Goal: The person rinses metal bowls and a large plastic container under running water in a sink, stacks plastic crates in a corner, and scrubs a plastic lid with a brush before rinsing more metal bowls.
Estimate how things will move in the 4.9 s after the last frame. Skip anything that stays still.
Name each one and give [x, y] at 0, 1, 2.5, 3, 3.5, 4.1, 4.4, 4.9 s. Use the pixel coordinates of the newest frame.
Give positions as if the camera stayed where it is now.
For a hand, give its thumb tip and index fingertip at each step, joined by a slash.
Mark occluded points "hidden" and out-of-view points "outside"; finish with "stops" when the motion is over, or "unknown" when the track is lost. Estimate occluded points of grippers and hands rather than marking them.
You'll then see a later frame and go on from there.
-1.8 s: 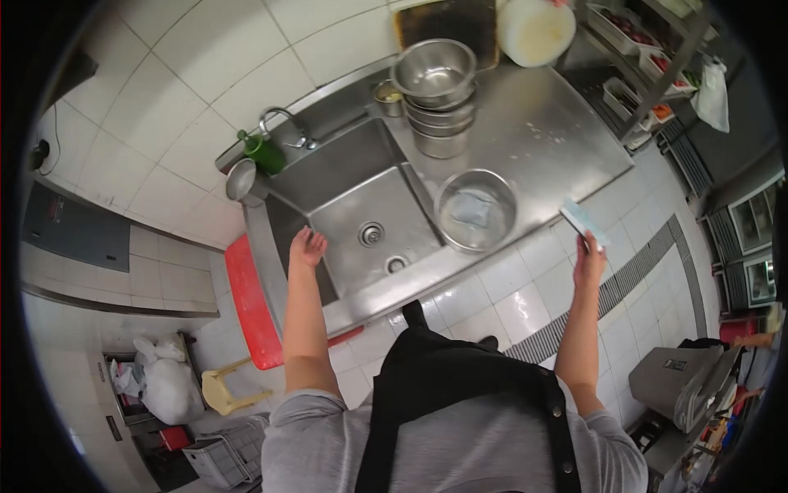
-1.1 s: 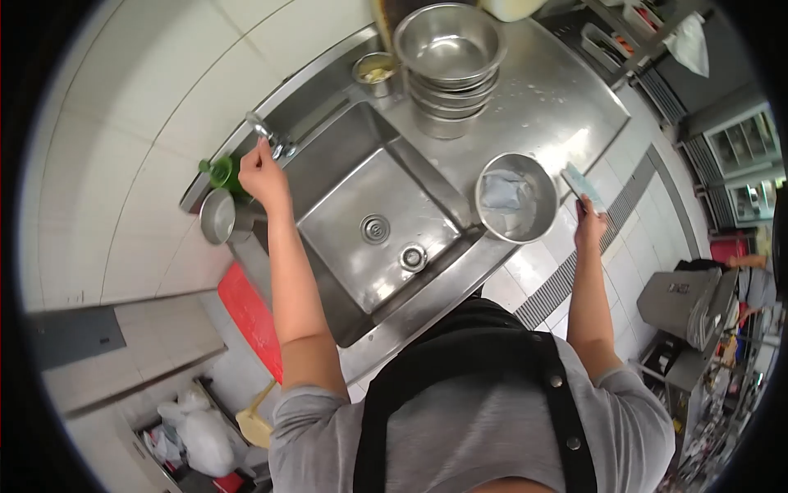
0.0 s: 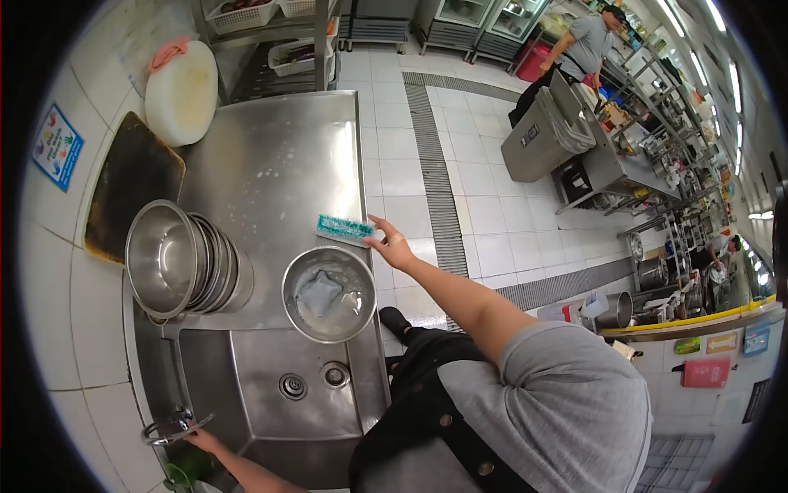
stainless steel mixing bowl: [164, 258] [164, 258] [164, 258] [164, 258] [169, 246] [148, 261] [219, 400] [253, 385]
left hand: [185, 420]/[179, 429] [178, 391]/[188, 394] [299, 442]/[298, 434] [188, 409]/[193, 393] [174, 393]/[179, 393] [208, 434]/[209, 425] [247, 446]/[247, 436] [346, 461]/[343, 462]
right hand: [365, 242]/[372, 218] [500, 234]/[500, 238] [202, 414]/[200, 414] [204, 424]/[201, 418] [174, 213]/[180, 194] [153, 217]/[151, 198] [190, 368]/[175, 359] [261, 373]/[253, 359]

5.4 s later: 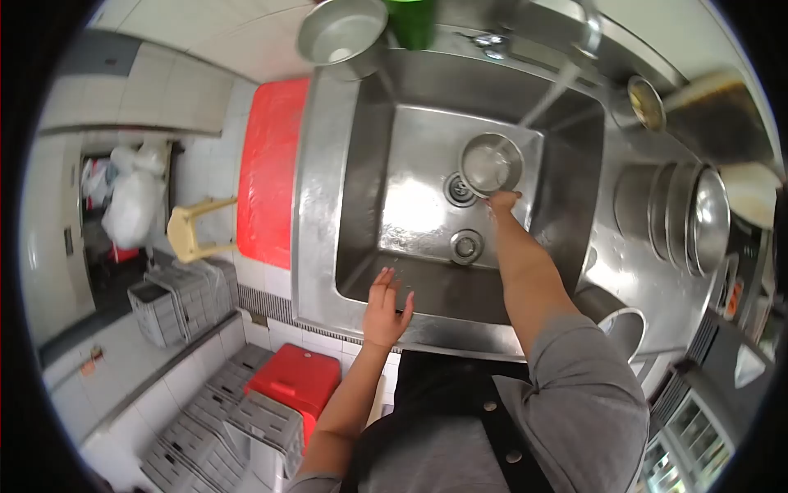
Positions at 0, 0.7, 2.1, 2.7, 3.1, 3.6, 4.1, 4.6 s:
left hand: [409, 293]/[401, 281] [408, 291]/[404, 281] [535, 66]/[536, 67] [535, 70]/[541, 90] [531, 56]/[538, 69] [546, 60]/[546, 74] [449, 196]/[444, 194] [404, 235]/[403, 224]
right hand: [495, 189]/[515, 189] [479, 197]/[481, 197] [504, 326]/[513, 323] stops

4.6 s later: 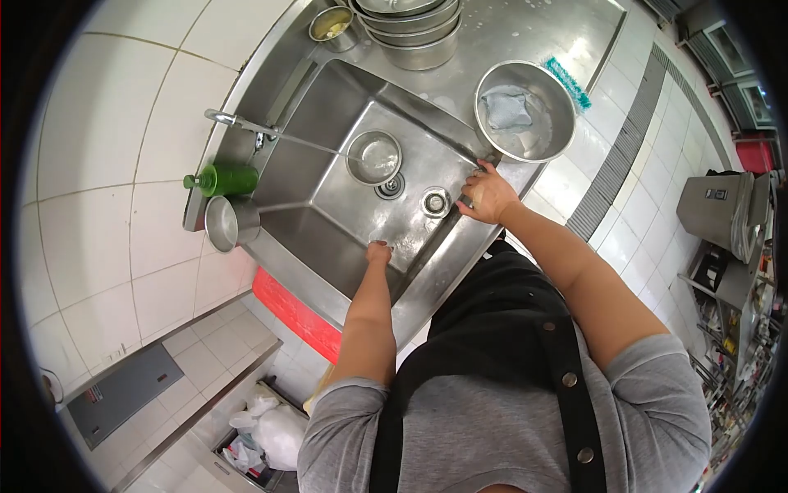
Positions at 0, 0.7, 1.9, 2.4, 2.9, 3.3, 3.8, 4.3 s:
left hand: [393, 248]/[386, 244] [408, 240]/[403, 237] [409, 244]/[407, 246] [405, 241]/[404, 244] [397, 229]/[401, 231] [278, 164]/[262, 162] [265, 160]/[256, 152] [309, 153]/[294, 156]

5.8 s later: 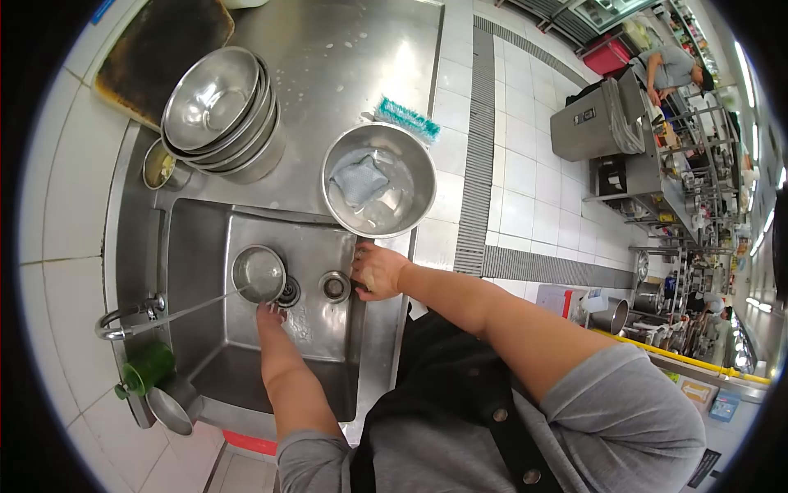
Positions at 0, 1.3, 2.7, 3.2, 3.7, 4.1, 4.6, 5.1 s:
stainless steel mixing bowl: [259, 274] [237, 285] [192, 310] [201, 318] [197, 355] [283, 461] outside [362, 460]
left hand: [262, 300]/[269, 302] [244, 307]/[246, 304] [212, 337]/[212, 334] [222, 346]/[224, 337] [224, 383]/[219, 370] [306, 473]/[302, 460] outside/[368, 491] [364, 464]/[364, 456]
right hand: [361, 291]/[367, 279] [363, 293]/[370, 281] [360, 291]/[366, 280] [360, 289]/[363, 277] [360, 291]/[364, 276] [409, 265]/[402, 262] [539, 262]/[545, 262] [536, 313]/[533, 310]

